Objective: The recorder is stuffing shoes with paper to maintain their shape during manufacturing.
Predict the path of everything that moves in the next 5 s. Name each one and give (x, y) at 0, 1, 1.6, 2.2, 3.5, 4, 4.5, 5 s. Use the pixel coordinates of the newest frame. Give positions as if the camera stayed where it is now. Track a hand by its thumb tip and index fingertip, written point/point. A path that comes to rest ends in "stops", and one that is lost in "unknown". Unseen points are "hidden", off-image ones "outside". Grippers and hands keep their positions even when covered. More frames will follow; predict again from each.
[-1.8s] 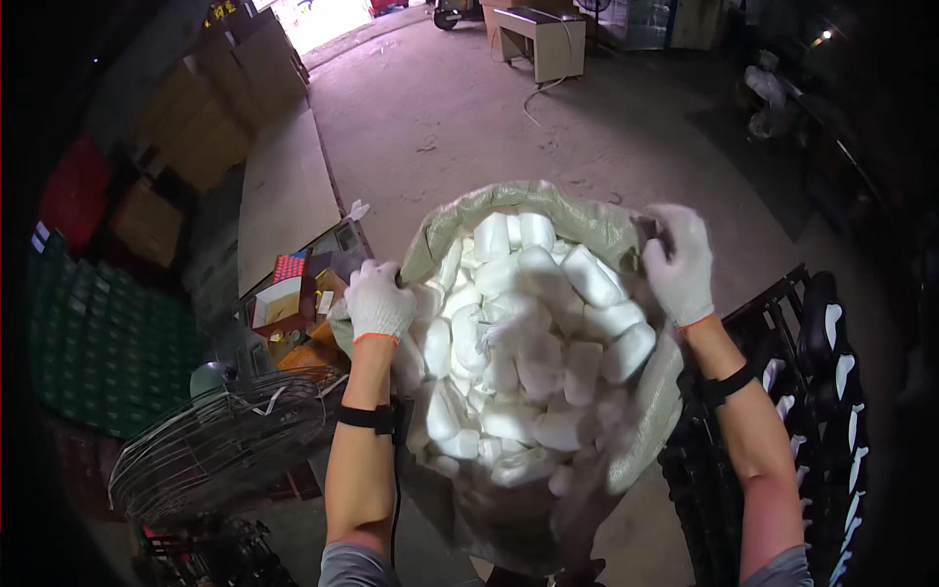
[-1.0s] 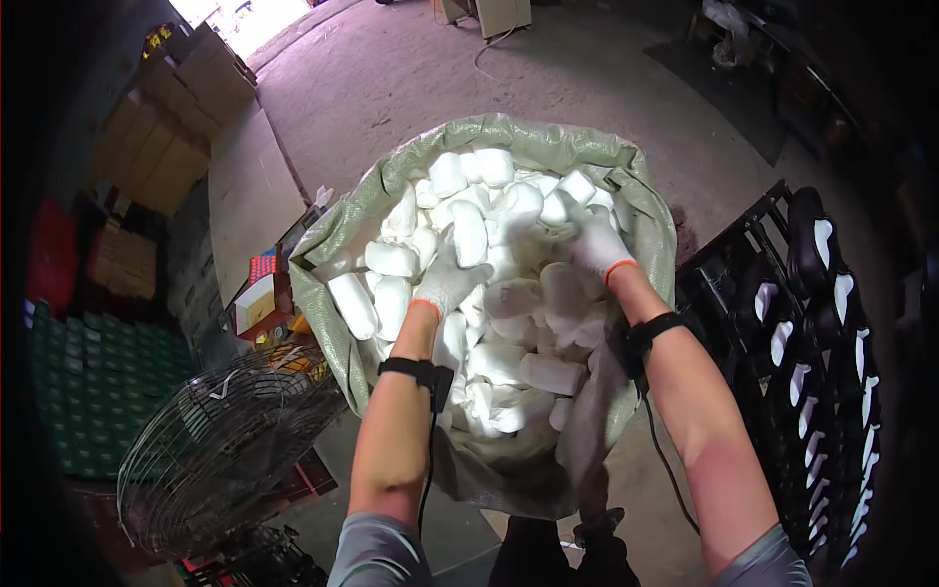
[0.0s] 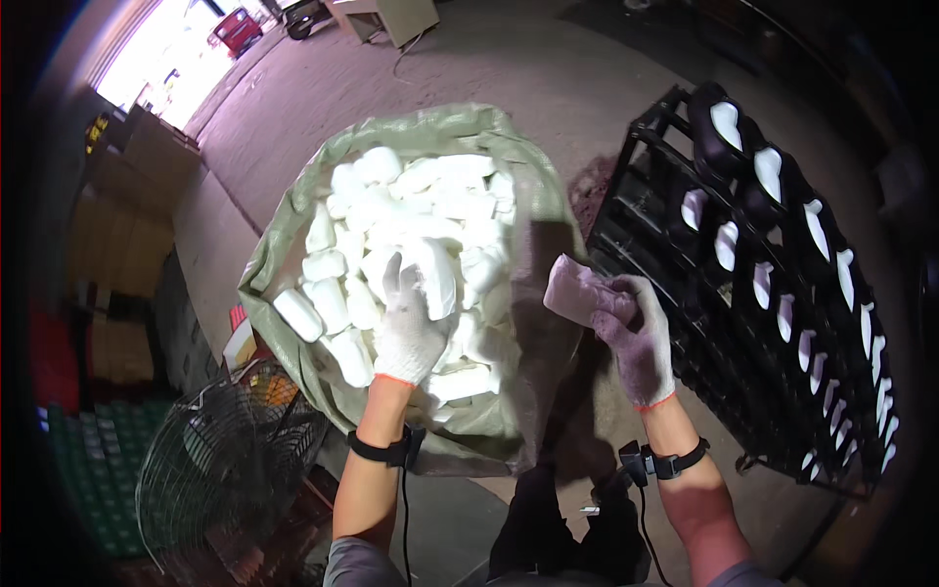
white shoe stuffing insert: (584, 293) (744, 458) (813, 465) hidden (804, 445) stops
white shoe stuffing insert: (433, 279) hidden hidden (731, 498) (768, 470) (794, 424) (796, 427) (799, 431)
white shoe stuffing insert: hidden hidden hidden hidden hidden (778, 462) (777, 447) (785, 441)
left hand: (454, 313)/(420, 262) (616, 245)/(617, 233) (683, 348)/(693, 328) (711, 511)/(733, 487) (739, 477)/(765, 460) (727, 481)/(747, 456) (744, 455)/(742, 432) (758, 448)/(757, 429)
right hand: (598, 317)/(606, 286) (738, 475)/(739, 463) (806, 463)/(816, 467) (809, 440)/(810, 445) (769, 470)/(771, 460) (796, 417)/(801, 415) (795, 421)/(803, 415) (754, 457)/(765, 439)

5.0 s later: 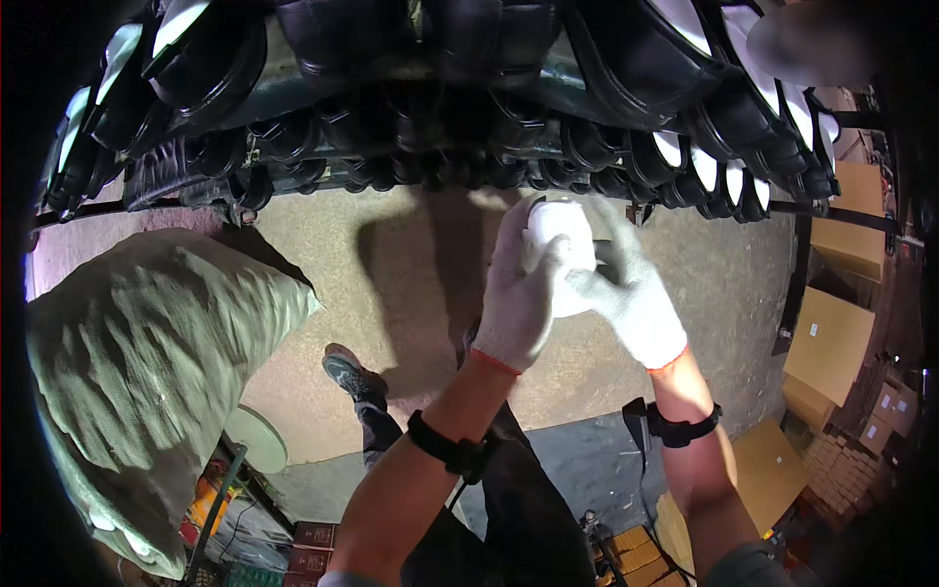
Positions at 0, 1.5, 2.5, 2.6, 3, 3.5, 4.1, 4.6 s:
white shoe stuffing insert: (560, 252) hidden hidden hidden (571, 132) stops
white shoe stuffing insert: hidden hidden hidden hidden (157, 487) (534, 95) (460, 108) (335, 151)
white shoe stuffing insert: hidden hidden hidden hidden hidden hidden (392, 333) (373, 263)
white shoe stuffing insert: hidden hidden hidden hidden (267, 464) (442, 405) (360, 319) (367, 326)
right hand: (569, 277)/(588, 207) (589, 144)/(594, 112) unknown

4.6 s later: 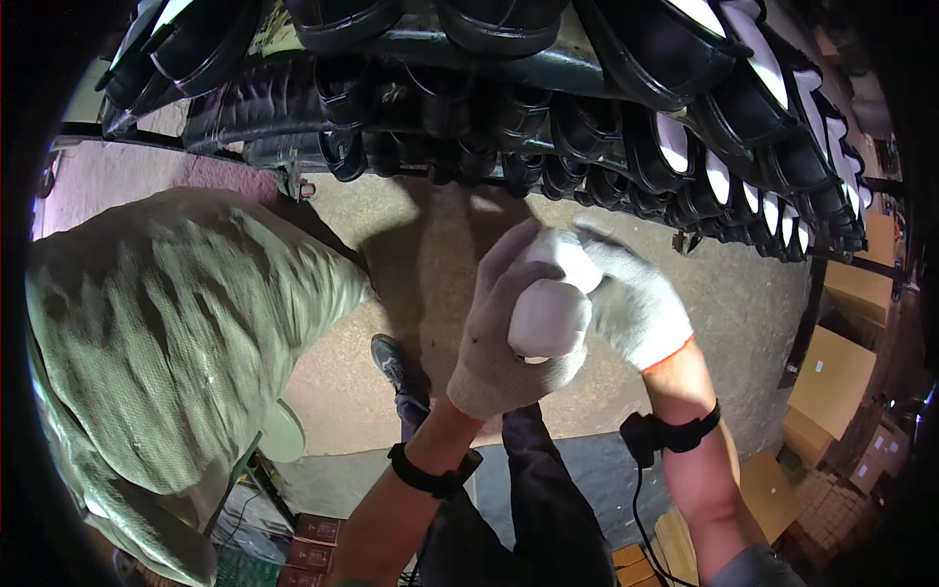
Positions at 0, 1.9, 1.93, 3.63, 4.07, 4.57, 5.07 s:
white shoe stuffing insert: (565, 258) (664, 145) stops
white shoe stuffing insert: (549, 318) (550, 93) (544, 85) hidden (573, 113) stops
white shoe stuffing insert: hidden hidden hidden hidden (326, 193) (465, 71) (441, 61)
white shoe stuffing insert: hidden hidden hidden hidden (124, 434) (307, 363) (300, 340)
white shoe stuffing insert: hidden hidden hidden (115, 528) (198, 527) (340, 444) (340, 413)
left hand: (577, 341)/(560, 265) (529, 293)/(450, 199) (528, 304)/(460, 206) (111, 518)/(105, 502) (210, 547)/(191, 480) (362, 453)/(338, 399) (356, 422)/(332, 373)
right hand: (587, 257)/(571, 227) (577, 81)/(600, 57) (583, 55)/(609, 34) unknown

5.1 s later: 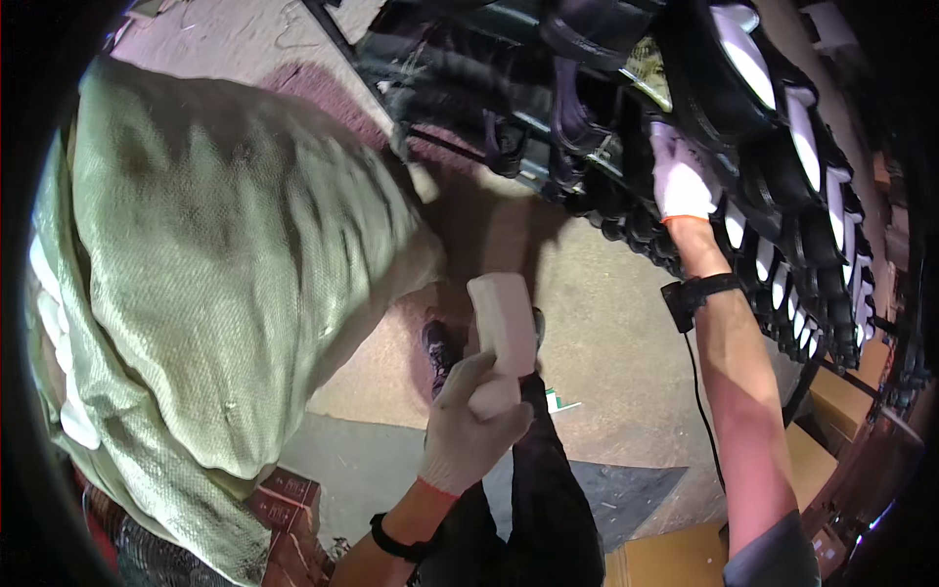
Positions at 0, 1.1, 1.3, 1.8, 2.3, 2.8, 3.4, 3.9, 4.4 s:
white shoe stuffing insert: (503, 323) (567, 241) (618, 122) (599, 89) (599, 106) stops
white shoe stuffing insert: (494, 396) (513, 345) (499, 347) (468, 330) (486, 286) (469, 286) (523, 127) (534, 136) (527, 136)
left hand: (514, 408)/(491, 357) (531, 381)/(527, 309) (514, 377)/(512, 313) (492, 362)/(473, 304) (492, 323)/(460, 251) (492, 298)/(466, 270) (478, 458)/(475, 408) (114, 465)/(91, 442) (158, 294)/(131, 259)
right hand: (648, 132)/(665, 126) (581, 238)/(582, 190) (638, 116)/(656, 112) (588, 85)/(601, 81) (489, 298)/(501, 253) (499, 317)/(467, 271) (509, 117)/(524, 118) (524, 137)/(532, 125) (535, 130)/(541, 117)

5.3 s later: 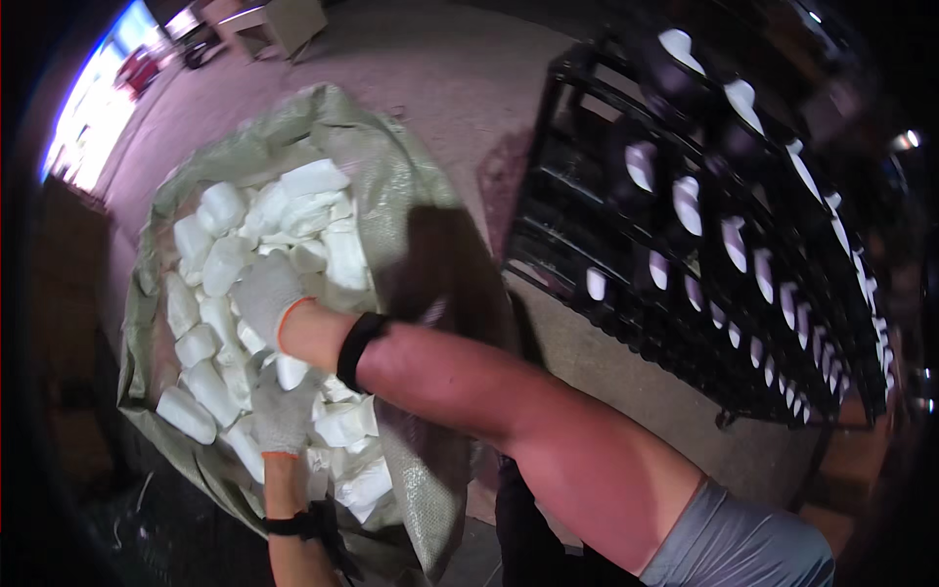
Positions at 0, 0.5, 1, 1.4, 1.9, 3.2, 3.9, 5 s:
white shoe stuffing insert: hidden (661, 366) (640, 304) (634, 295) hidden (639, 294) stops
white shoe stuffing insert: hidden hidden hidden hidden (593, 412) (669, 309) (668, 311) (671, 325)
white shoe stuffing insert: hidden (436, 402) (608, 451) (586, 435) (564, 412) (608, 381) (598, 367) (669, 371)
left hand: (310, 369)/(284, 357) (544, 319)/(480, 296) (617, 467)/(599, 451) (596, 445)/(579, 430) (573, 412)/(570, 410) (619, 393)/(618, 376) (612, 384)/(608, 370) (662, 386)/(678, 370)
right hand: (255, 307)/(253, 294) (652, 362)/(659, 353) (650, 286)/(658, 280) (630, 289)/(635, 285) (637, 279)/(639, 274) (662, 312)/(662, 308) (660, 308)/(660, 304) (676, 386)/(692, 365)

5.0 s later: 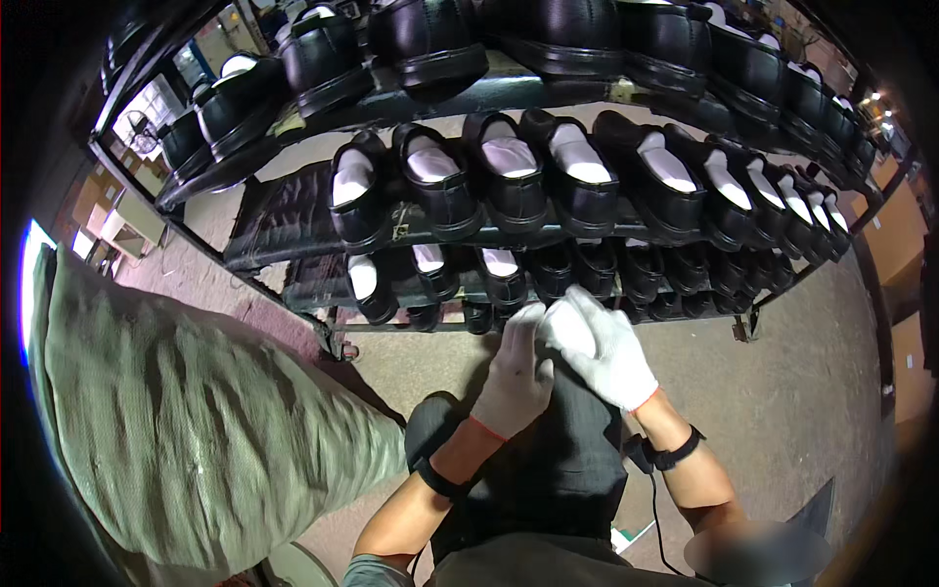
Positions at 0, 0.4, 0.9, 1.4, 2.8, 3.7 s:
large green woven sack: (198, 426) (198, 426) (136, 451) (130, 463) (200, 416) (200, 416)
white shoe stuffing insert: (566, 329) hidden hidden hidden hidden (546, 253)
left hand: (540, 359)/(539, 315) (263, 455)/(245, 418) unknown
right hand: (572, 344)/(578, 291) (544, 242)/(551, 239) (550, 233)/(551, 229) (509, 253)/(518, 243) unknown

